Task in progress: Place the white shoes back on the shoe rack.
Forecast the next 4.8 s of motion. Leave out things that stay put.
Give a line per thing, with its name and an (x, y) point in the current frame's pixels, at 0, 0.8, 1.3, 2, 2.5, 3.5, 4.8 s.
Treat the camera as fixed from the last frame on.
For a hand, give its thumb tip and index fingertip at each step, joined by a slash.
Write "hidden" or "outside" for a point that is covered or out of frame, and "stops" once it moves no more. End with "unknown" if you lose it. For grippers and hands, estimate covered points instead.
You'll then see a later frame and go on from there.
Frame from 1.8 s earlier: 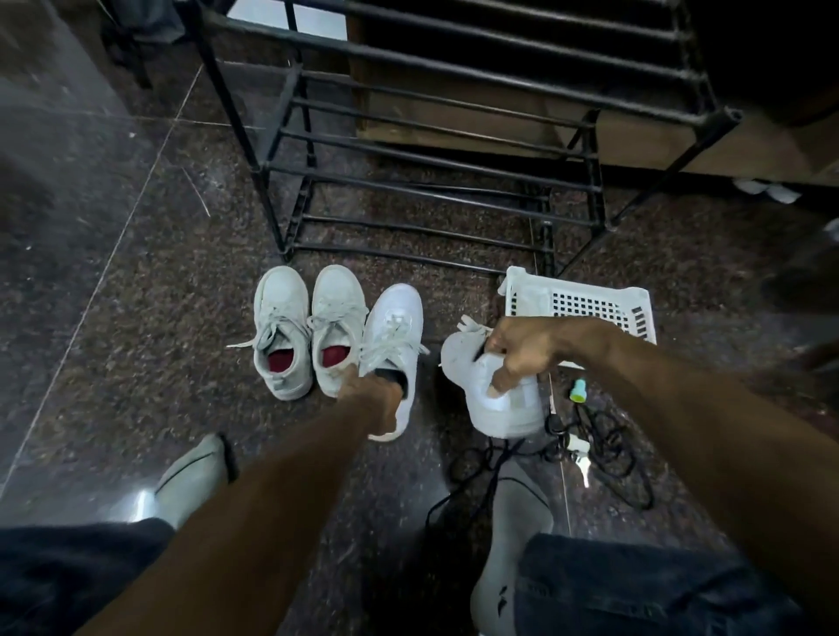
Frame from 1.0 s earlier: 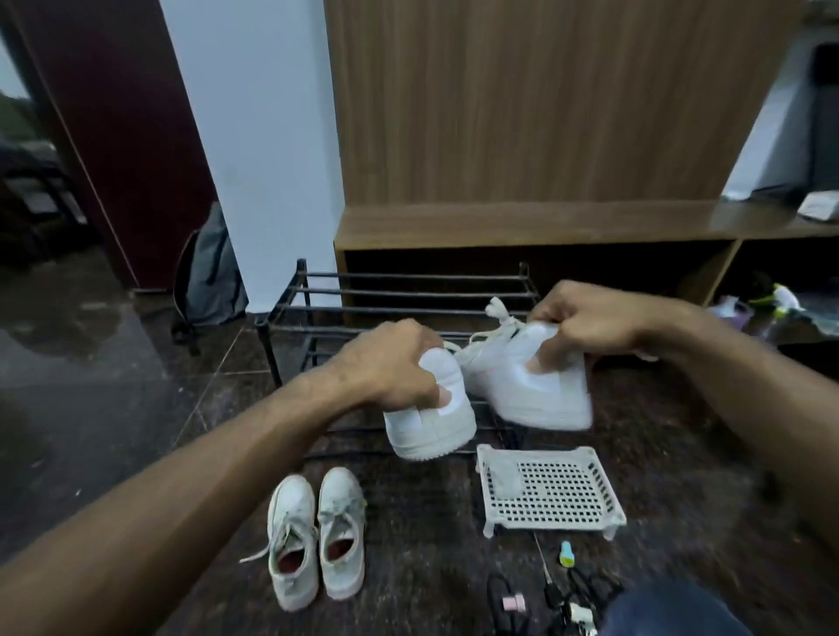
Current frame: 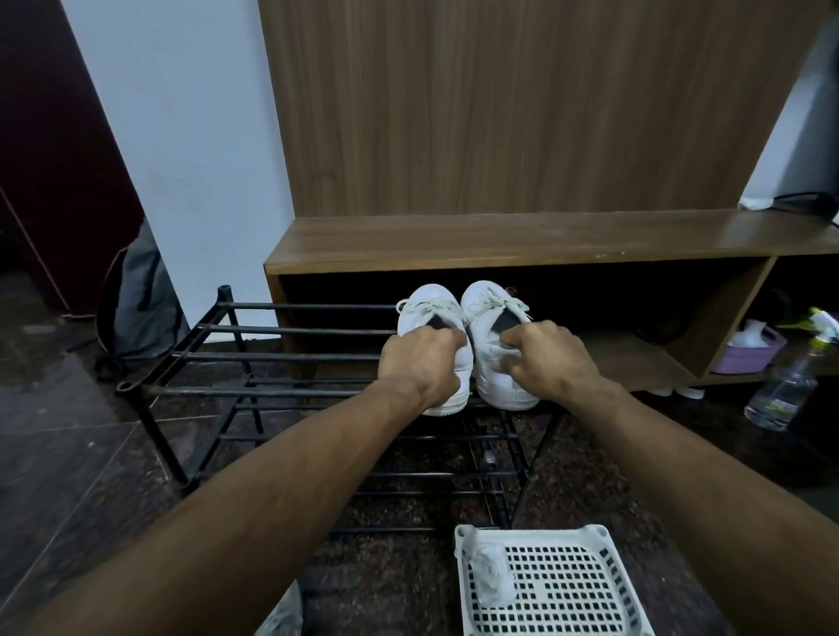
white sneaker with pink stripe: outside outside outside outside outside (248, 341) (248, 363)
white sneaker with pink stripe: outside outside outside outside (285, 579) (312, 342) (326, 359)
left hand: (447, 362)/(459, 347) (324, 507)/(332, 457) outside outside (133, 608)/(47, 592) (255, 347)/(265, 341) outside
right hand: (494, 360)/(509, 361) (358, 501)/(360, 494) outside outside (287, 541)/(277, 480) (313, 337)/(313, 319) outside

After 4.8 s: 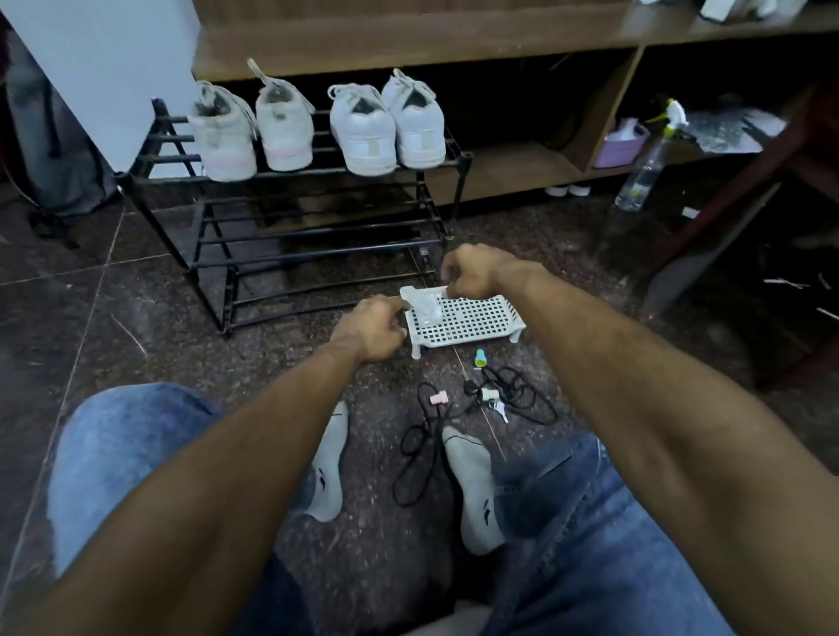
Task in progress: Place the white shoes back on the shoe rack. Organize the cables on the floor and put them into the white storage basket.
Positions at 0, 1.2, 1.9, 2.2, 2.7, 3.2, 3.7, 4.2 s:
black cable: (419, 446) (422, 451) (416, 464) (392, 398) (403, 310) (416, 308) (416, 293) (423, 286)
left hand: (402, 332)/(406, 305) (410, 444)/(409, 448) (402, 374)/(393, 369) (395, 318)/(387, 320) (426, 254)/(439, 243) (418, 246)/(426, 240) (423, 231)/(431, 222) (393, 331)/(396, 335)
right hand: (444, 292)/(447, 281) (434, 439)/(435, 433) (480, 352)/(490, 355) (502, 366)/(506, 370) (415, 274)/(415, 275) (420, 253)/(421, 254) (421, 210)/(421, 197) (517, 183)/(523, 166)

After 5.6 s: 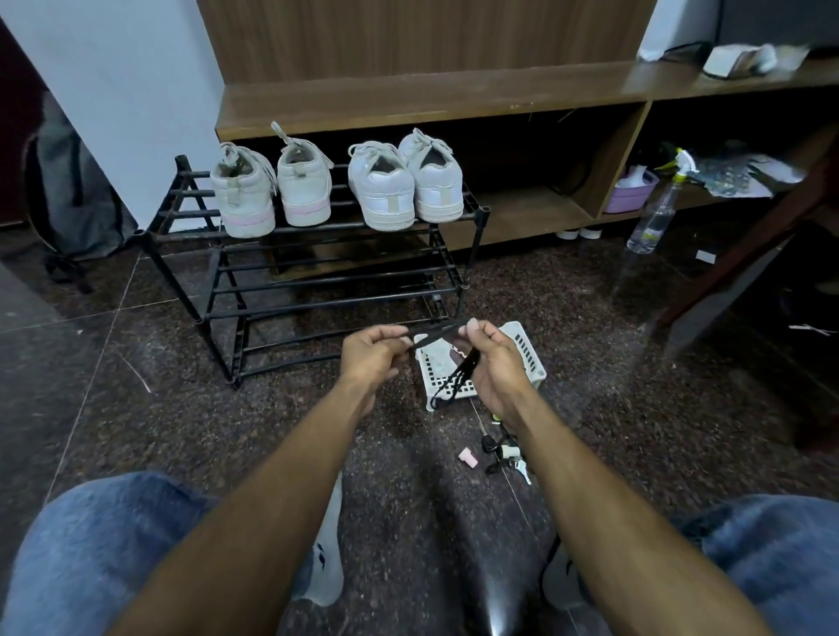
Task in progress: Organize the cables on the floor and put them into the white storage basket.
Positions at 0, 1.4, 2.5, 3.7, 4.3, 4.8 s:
black cable: (456, 351) (505, 337) (508, 354) stops
black cable: (499, 452) (499, 452) (520, 441) (528, 421) (513, 344) (486, 292)
left hand: (409, 340)/(409, 331) (428, 372)/(424, 371) (427, 398)/(421, 395) (495, 405)/(493, 372) (438, 393)/(445, 410) (479, 324)/(487, 330)
right hand: (467, 326)/(463, 332) (503, 313)/(499, 315) (527, 407)/(535, 411) (521, 390)/(521, 384) (532, 241)/(535, 235) (510, 237)/(505, 224)

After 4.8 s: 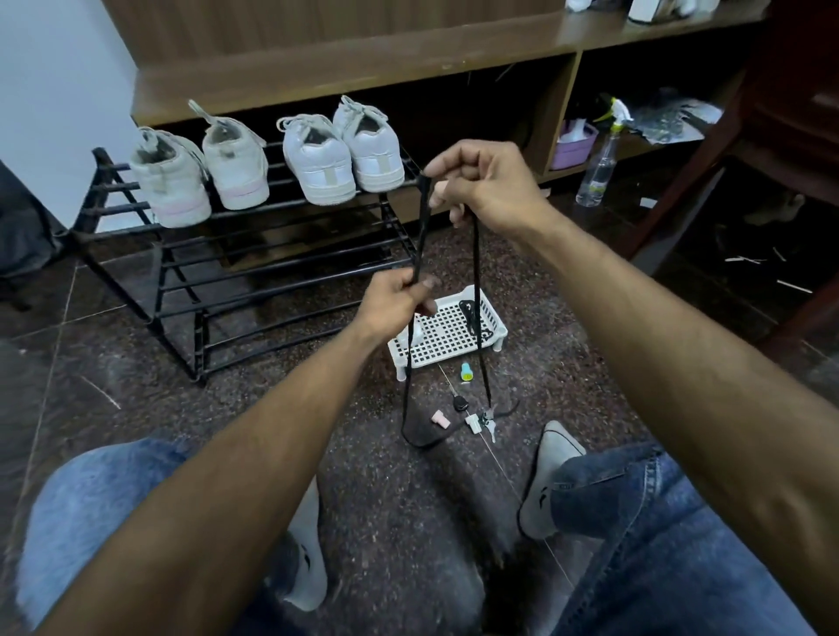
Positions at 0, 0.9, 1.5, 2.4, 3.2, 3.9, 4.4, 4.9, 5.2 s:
black cable: (422, 249) (426, 339) (415, 291) (382, 256) (384, 314) (384, 294) (379, 289) (376, 333) (385, 331)
left hand: (426, 284)/(434, 290) (438, 256)/(443, 274) (432, 167)/(444, 187) (404, 133)/(403, 146) (277, 358)/(281, 363) (394, 356)/(396, 319) (353, 281)/(369, 300) (357, 296)/(373, 289) (374, 306)/(386, 299)
right hand: (439, 193)/(432, 180) (460, 330)/(438, 306) (421, 315)/(414, 302) (360, 266)/(365, 241) (441, 299)/(444, 294) (384, 236)/(389, 237) (464, 283)/(465, 280) (413, 319)/(409, 312) (376, 334)/(373, 322)

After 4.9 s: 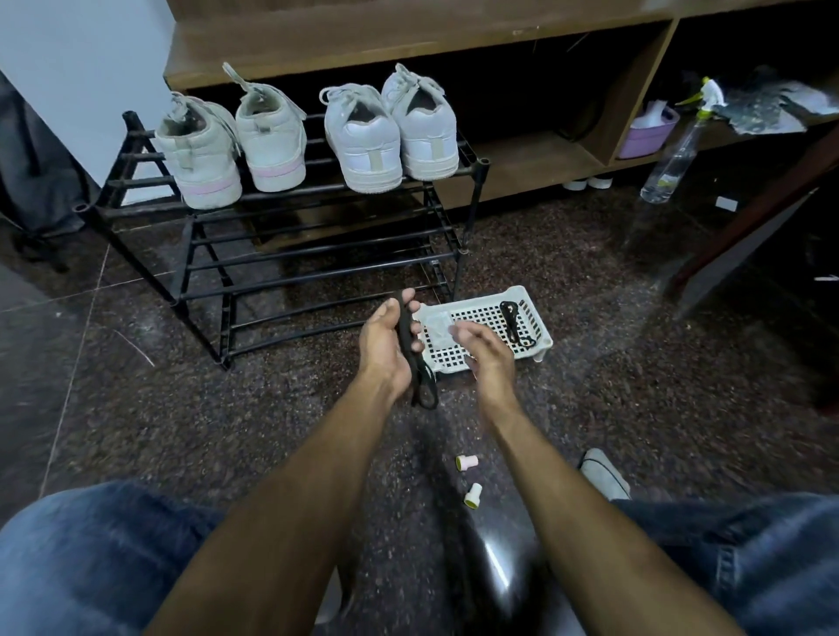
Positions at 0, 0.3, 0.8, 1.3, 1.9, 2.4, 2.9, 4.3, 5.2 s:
black cable: (414, 354) (425, 346) (471, 320) (480, 306) stops
black-headed key: (492, 415) (492, 415) (492, 415) (492, 415) (492, 415) (486, 413) (461, 354) (453, 361) (453, 361)
bunch of silver keys: (518, 444) (518, 444) (518, 444) (518, 444) (518, 444) (518, 444) (518, 444) (471, 343) (466, 358)
left hand: (395, 303)/(413, 296) (412, 312)/(426, 306) (432, 334)/(435, 334) (425, 352)/(423, 350) (425, 388)/(428, 385) (445, 432)/(454, 426) (427, 356)/(421, 350) (431, 361)/(429, 368) (425, 380)/(429, 383)
right hand: (456, 336)/(452, 327) (412, 344)/(409, 329) (468, 335)/(460, 333) (483, 327)/(493, 326) (494, 357)/(496, 365) (481, 410)/(484, 410) (475, 353)/(473, 357) (479, 338)/(475, 338) (470, 383)/(465, 378)

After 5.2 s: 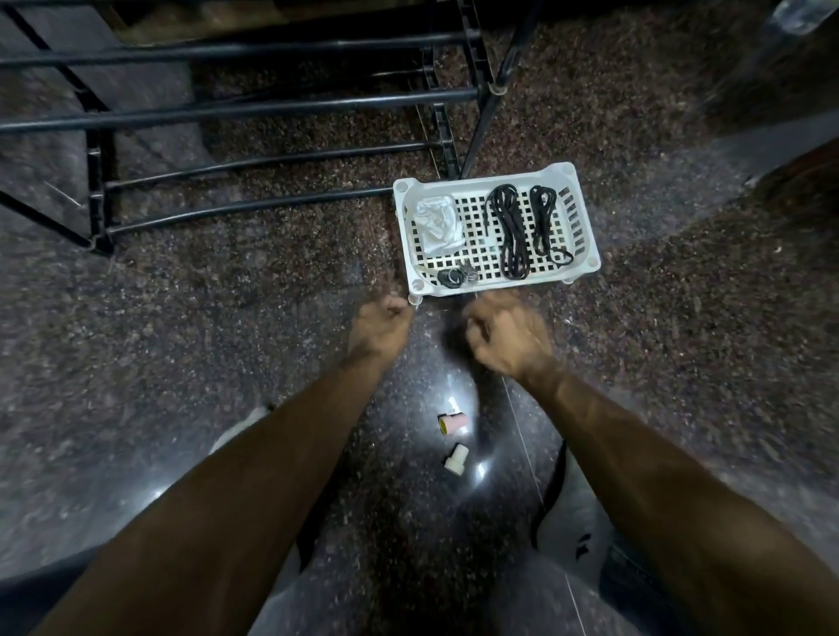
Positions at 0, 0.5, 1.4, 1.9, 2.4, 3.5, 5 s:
white plastic basket: (496, 231) (496, 231) (496, 231) (496, 231) (496, 231) (473, 318) (473, 315)
small pink plug: (452, 424) (446, 415) (503, 222) (496, 223) (489, 236) (464, 324) (464, 324)
small white plug: (456, 459) (457, 453) (464, 232) (481, 210) hidden (449, 308) (449, 308)
small teal plug: hidden hidden hidden hidden hidden (492, 244) (456, 286)
left hand: (406, 308)/(411, 309) (462, 462)/(434, 451) (467, 239)/(461, 224) (483, 208)/(480, 187) (477, 225)/(478, 192) (391, 309)/(391, 310) (380, 301)/(390, 309)
right hand: (471, 321)/(464, 309) (452, 424)/(446, 403) (501, 228)/(505, 223) (493, 229)/(492, 227) (492, 242)/(484, 221) (564, 323)/(571, 314) (462, 284)/(453, 279)

